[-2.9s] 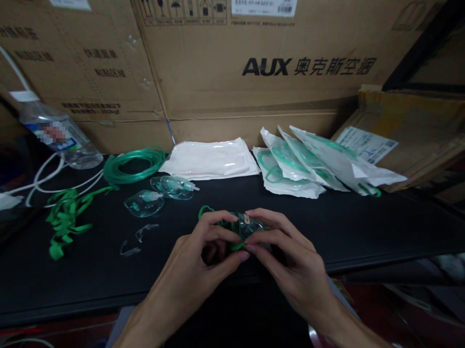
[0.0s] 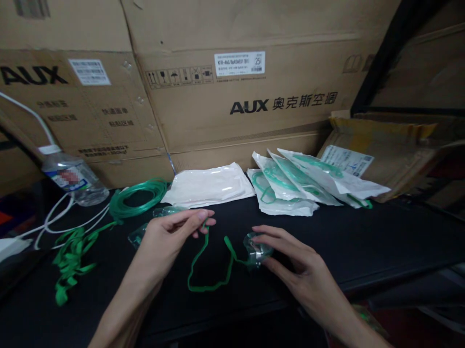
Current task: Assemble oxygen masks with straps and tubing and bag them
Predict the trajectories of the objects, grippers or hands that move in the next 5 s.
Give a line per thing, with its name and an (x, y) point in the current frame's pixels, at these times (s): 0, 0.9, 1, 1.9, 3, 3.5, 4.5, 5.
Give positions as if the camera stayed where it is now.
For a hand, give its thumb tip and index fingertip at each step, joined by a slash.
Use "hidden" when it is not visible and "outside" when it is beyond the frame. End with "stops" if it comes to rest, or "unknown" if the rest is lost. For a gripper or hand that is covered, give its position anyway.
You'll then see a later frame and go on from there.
clear green oxygen mask: (257, 248) (246, 238) (246, 237) (248, 246) (233, 265) (232, 254) (236, 252) (257, 240)
green elastic strap: (211, 276) (226, 282) (223, 284) (219, 289) (226, 250) (225, 251) (221, 234) (228, 246)
left hand: (210, 213)/(212, 214) (229, 233)/(229, 236) (228, 232)/(230, 232) (231, 240)/(237, 241) (229, 263)/(225, 239) (224, 262)/(226, 242) (226, 265)/(233, 246) (226, 264)/(222, 271)
right hand: (261, 256)/(250, 244) (248, 251)/(242, 237) (250, 250)/(243, 235) (248, 257)/(245, 241) (238, 251)/(237, 257) (242, 261)/(237, 265) (246, 248)/(243, 243) (251, 249)/(251, 227)

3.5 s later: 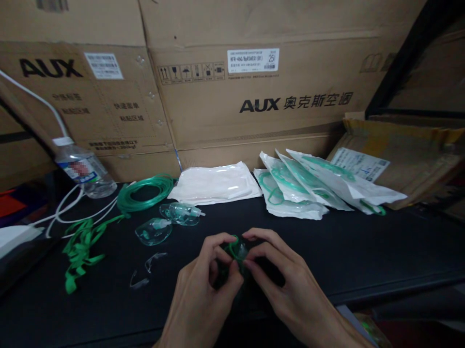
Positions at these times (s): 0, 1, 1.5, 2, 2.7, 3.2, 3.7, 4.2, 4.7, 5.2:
clear green oxygen mask: (239, 254) (244, 252) (265, 241) (272, 233) (270, 240) stops
green elastic strap: (232, 250) (229, 233) (236, 245) (239, 237) (235, 241) stops
coiled green tubing: (146, 191) (146, 191) (146, 191) (146, 191) (146, 189) (146, 179) (86, 124) (137, 154) (153, 189) (102, 140)
left hand: (231, 261)/(233, 241) (233, 264)/(241, 246) (233, 263)/(228, 271) (157, 206)/(154, 192) (154, 191)/(153, 194) (152, 180)/(146, 184) (92, 128)/(79, 126) (141, 168)/(139, 168) (156, 206)/(155, 200) (96, 139)/(92, 149)
right hand: (250, 262)/(245, 266) (255, 248)/(251, 243) (260, 250)/(259, 228) (272, 235)/(268, 213) (271, 241)/(263, 219) (268, 240)/(262, 220) (272, 238)/(262, 218) stops

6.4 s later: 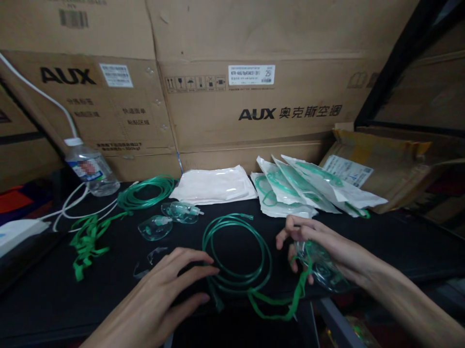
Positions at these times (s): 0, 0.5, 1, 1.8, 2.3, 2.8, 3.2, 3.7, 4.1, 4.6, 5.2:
clear green oxygen mask: (323, 267) hidden hidden (312, 291) (311, 280) (309, 286) (308, 290) (301, 293) (296, 285) (290, 287) (288, 298)
green elastic strap: (280, 304) (302, 289) (303, 289) (299, 314) (280, 293) (276, 296) (294, 317) (289, 316) (302, 328) (305, 333) (278, 322)
coiled green tubing: (236, 253) (236, 254) (229, 245) stops
left hand: (205, 293)/(221, 274) (208, 282)/(219, 296) (210, 281)/(217, 269) (246, 286)/(244, 271) (247, 285)/(253, 280) (247, 269)/(247, 269) (249, 264)/(250, 261) (248, 271)/(253, 265) (250, 277)/(256, 271) (252, 282)/(262, 277) (254, 290)/(261, 290)
right hand: (286, 228)/(295, 234) (251, 220)/(245, 215) (271, 244)/(276, 249) (258, 261)/(270, 271) (294, 258)/(284, 249) (292, 267)/(286, 258) (297, 276)/(280, 246) (286, 325)/(263, 265) (281, 316)/(266, 279) (273, 307)/(264, 298) (280, 310)/(269, 306)

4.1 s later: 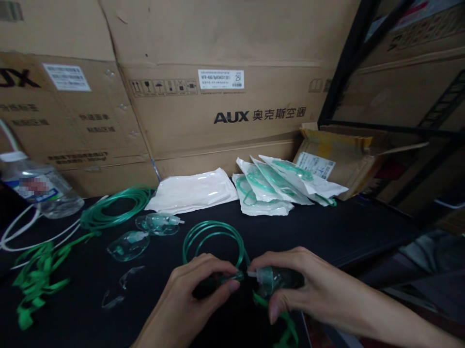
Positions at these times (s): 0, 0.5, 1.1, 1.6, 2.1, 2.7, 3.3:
clear green oxygen mask: (276, 281) (270, 285) (269, 297) (267, 301) (251, 312) (264, 289) (236, 248)
green elastic strap: (283, 324) (285, 328) (261, 323) (264, 326) (243, 327) (249, 310) (213, 239)
coiled green tubing: (214, 248) (214, 250) (214, 252) (213, 253) (217, 252) (221, 254) (226, 284)
left hand: (234, 282)/(239, 275) (235, 287)/(244, 280) (238, 295)/(244, 294) (235, 295)/(243, 294) (226, 293)/(243, 308) (207, 244)/(194, 225) (193, 259)/(197, 255)
right hand: (264, 316)/(249, 282) (255, 309)/(247, 301) (261, 311)/(253, 308) (251, 288)/(248, 305) (255, 333)/(239, 325) (257, 318)/(245, 283) (248, 258)/(223, 255)

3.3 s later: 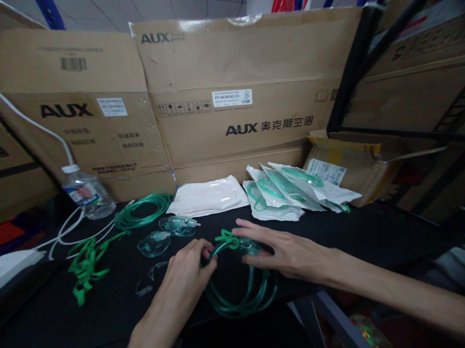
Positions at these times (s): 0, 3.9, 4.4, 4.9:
clear green oxygen mask: (248, 247) (274, 305) (278, 293) (282, 280)
green elastic strap: (227, 239) (252, 320) (259, 315) (267, 309)
coiled green tubing: (240, 281) (242, 316) (239, 323) (248, 315)
left hand: (209, 257)/(212, 254) (218, 287)/(236, 269) (220, 290)/(237, 274) (233, 271)/(241, 257)
right hand: (260, 257)/(237, 253) (286, 294)/(252, 319) unknown

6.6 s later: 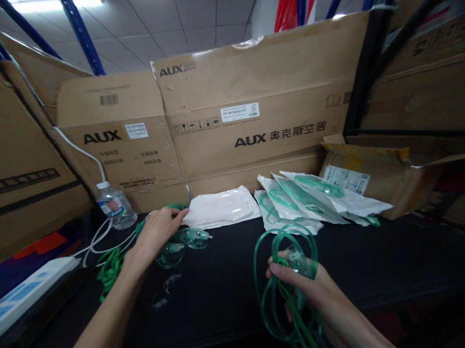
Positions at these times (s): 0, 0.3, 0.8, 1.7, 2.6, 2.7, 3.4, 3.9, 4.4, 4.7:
clear green oxygen mask: (296, 263) (300, 259) (313, 258) (328, 287) (318, 290) (321, 289) (324, 286) (324, 283) (332, 291) (329, 306)
green elastic strap: (294, 311) (297, 306) (313, 310) (321, 335) (305, 342) (307, 343) outside (311, 345) outside outside
coiled green tubing: (286, 285) (294, 281) (307, 280) (317, 307) (316, 317) (316, 315) (327, 310) (324, 309) (335, 315) (332, 324)
white packaging bag: (221, 207) (221, 208) (214, 199) (235, 281) (230, 269) (230, 269) (230, 269) (242, 283) (244, 262) (253, 259)
left hand: (192, 212)/(187, 225) (190, 213)/(183, 218) (180, 207)/(175, 209) (257, 320)/(260, 289) (280, 303)/(292, 294) (278, 298)/(296, 302) (290, 309)/(301, 303) (208, 257)/(209, 249) (208, 256)/(203, 241) (265, 309)/(265, 273)
right hand: (270, 260)/(269, 260) (277, 257)/(273, 259) (293, 258)/(287, 258) (299, 281)/(297, 279) (296, 275)/(288, 279) (298, 273)/(293, 283) (295, 279)/(294, 284) (295, 276)/(295, 292) (304, 289)/(305, 303) (301, 306)/(303, 321)

